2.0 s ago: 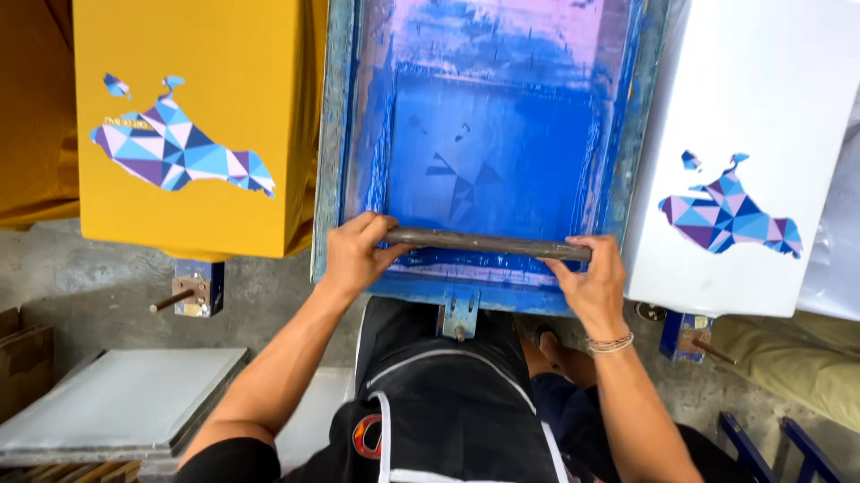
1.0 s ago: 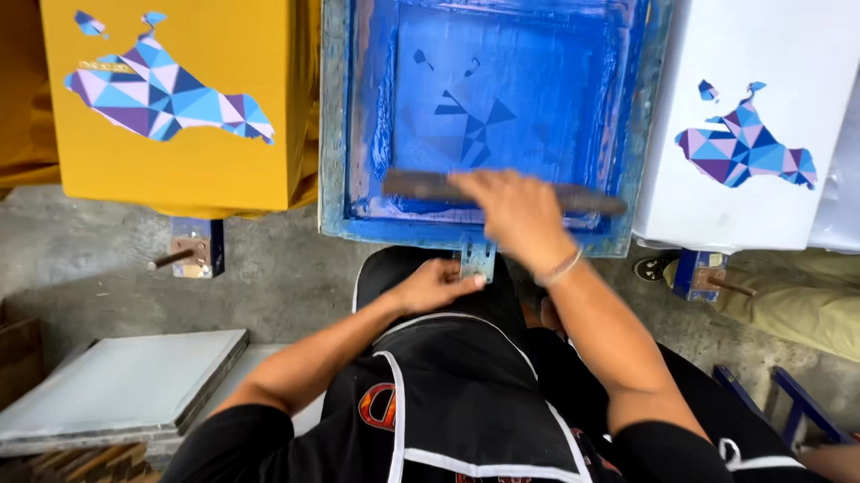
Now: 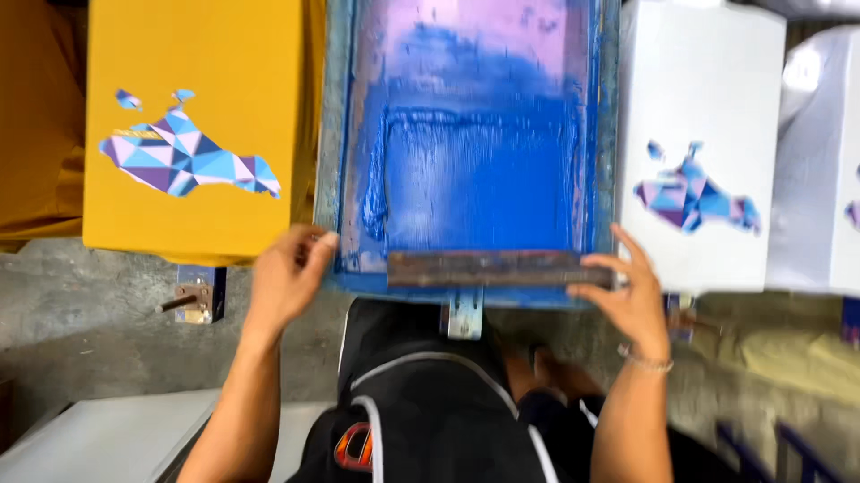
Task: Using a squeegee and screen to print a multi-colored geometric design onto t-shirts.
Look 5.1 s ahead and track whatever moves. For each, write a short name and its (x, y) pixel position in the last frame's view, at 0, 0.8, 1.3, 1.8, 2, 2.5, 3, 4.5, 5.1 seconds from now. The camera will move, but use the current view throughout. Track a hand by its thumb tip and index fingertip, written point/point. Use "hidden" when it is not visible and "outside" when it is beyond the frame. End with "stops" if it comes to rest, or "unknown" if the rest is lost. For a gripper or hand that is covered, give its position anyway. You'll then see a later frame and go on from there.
wooden-handled squeegee: (500, 270) (502, 268) (506, 263) (507, 260) (498, 253) (507, 89) (500, 94) (482, 284) (492, 294)
blue-inked printing screen frame: (470, 127) (470, 141) (480, 177) (480, 167) (479, 147) (476, 147) (476, 147) (453, 156) (462, 165)
left hand: (349, 252)/(348, 267) (322, 224)/(320, 242) (334, 210)/(321, 233) (335, 201)/(319, 226) (342, 203)/(329, 203) (440, 92)/(420, 66) unknown
right hand: (570, 293)/(583, 265) (576, 280)/(591, 257) (581, 276)/(591, 258) (581, 276)/(589, 255) (563, 270)/(584, 250) (553, 118)/(598, 90) (544, 117)/(588, 102) (476, 294)/(446, 275) (556, 314)/(578, 287)

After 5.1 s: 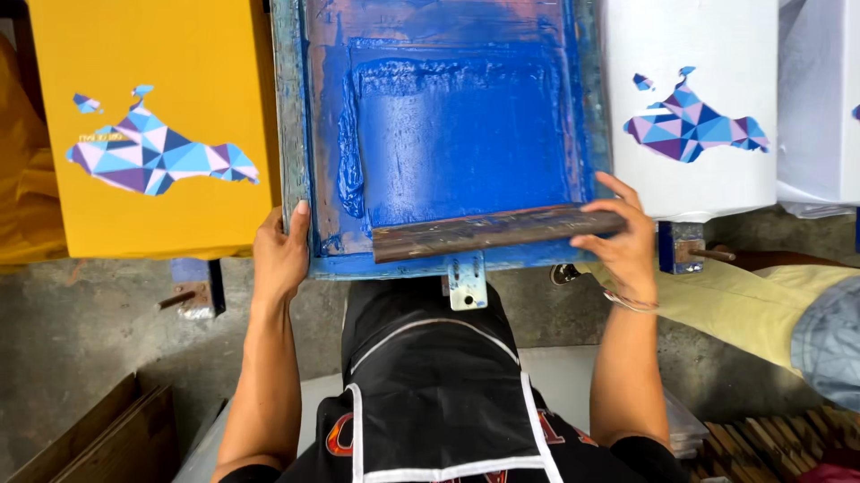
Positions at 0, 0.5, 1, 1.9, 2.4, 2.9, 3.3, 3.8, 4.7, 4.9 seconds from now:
wooden-handled squeegee: (499, 232) (464, 233) (444, 214) (443, 203) (406, 39) (405, 42) (424, 212) (415, 207) (450, 232) (473, 218)
blue-inked printing screen frame: (446, 107) (391, 108) (397, 110) (398, 109) (398, 109) (398, 109) (398, 109) (393, 112) (401, 95) (412, 79)
left hand: (299, 201)/(304, 219) (256, 232)/(264, 250) (263, 196)/(266, 215) (335, 211)/(305, 183) unknown
right hand: (565, 239)/(583, 209) (534, 231)/(552, 198) (505, 214)/(526, 193) (498, 204)/(531, 172) (462, 66)/(493, 28) (459, 63)/(488, 34) (488, 197)/(508, 200) (410, 211)/(370, 199) (523, 227)/(533, 198) (541, 225)/(563, 195)

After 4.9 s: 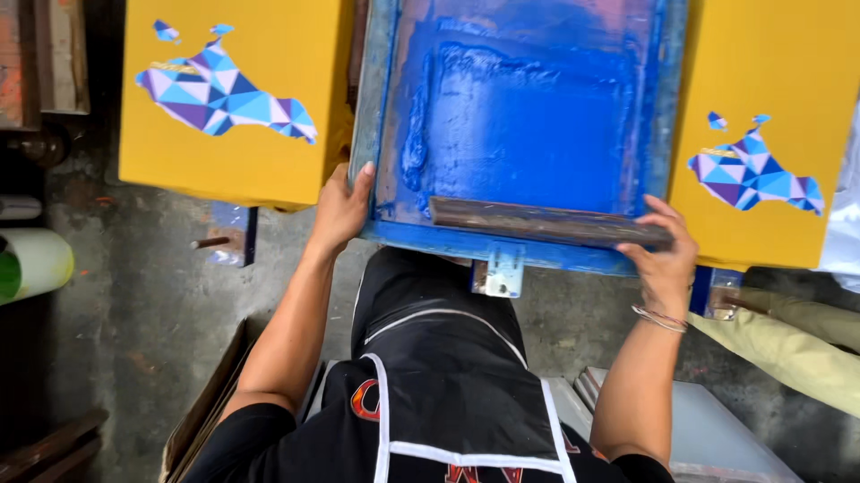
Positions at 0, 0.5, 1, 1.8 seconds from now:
wooden-handled squeegee: (551, 224) (341, 234) (269, 200) (246, 170)
blue-inked printing screen frame: (521, 94) (290, 93) (241, 85) (238, 69)
left hand: (367, 167)/(353, 173) (87, 200)/(119, 200) (4, 143)/(40, 149) (39, 117)/(34, 119)
right hand: (611, 243)/(632, 222) (407, 243)/(430, 223) (318, 207)/(348, 194) (288, 181)/(331, 169)

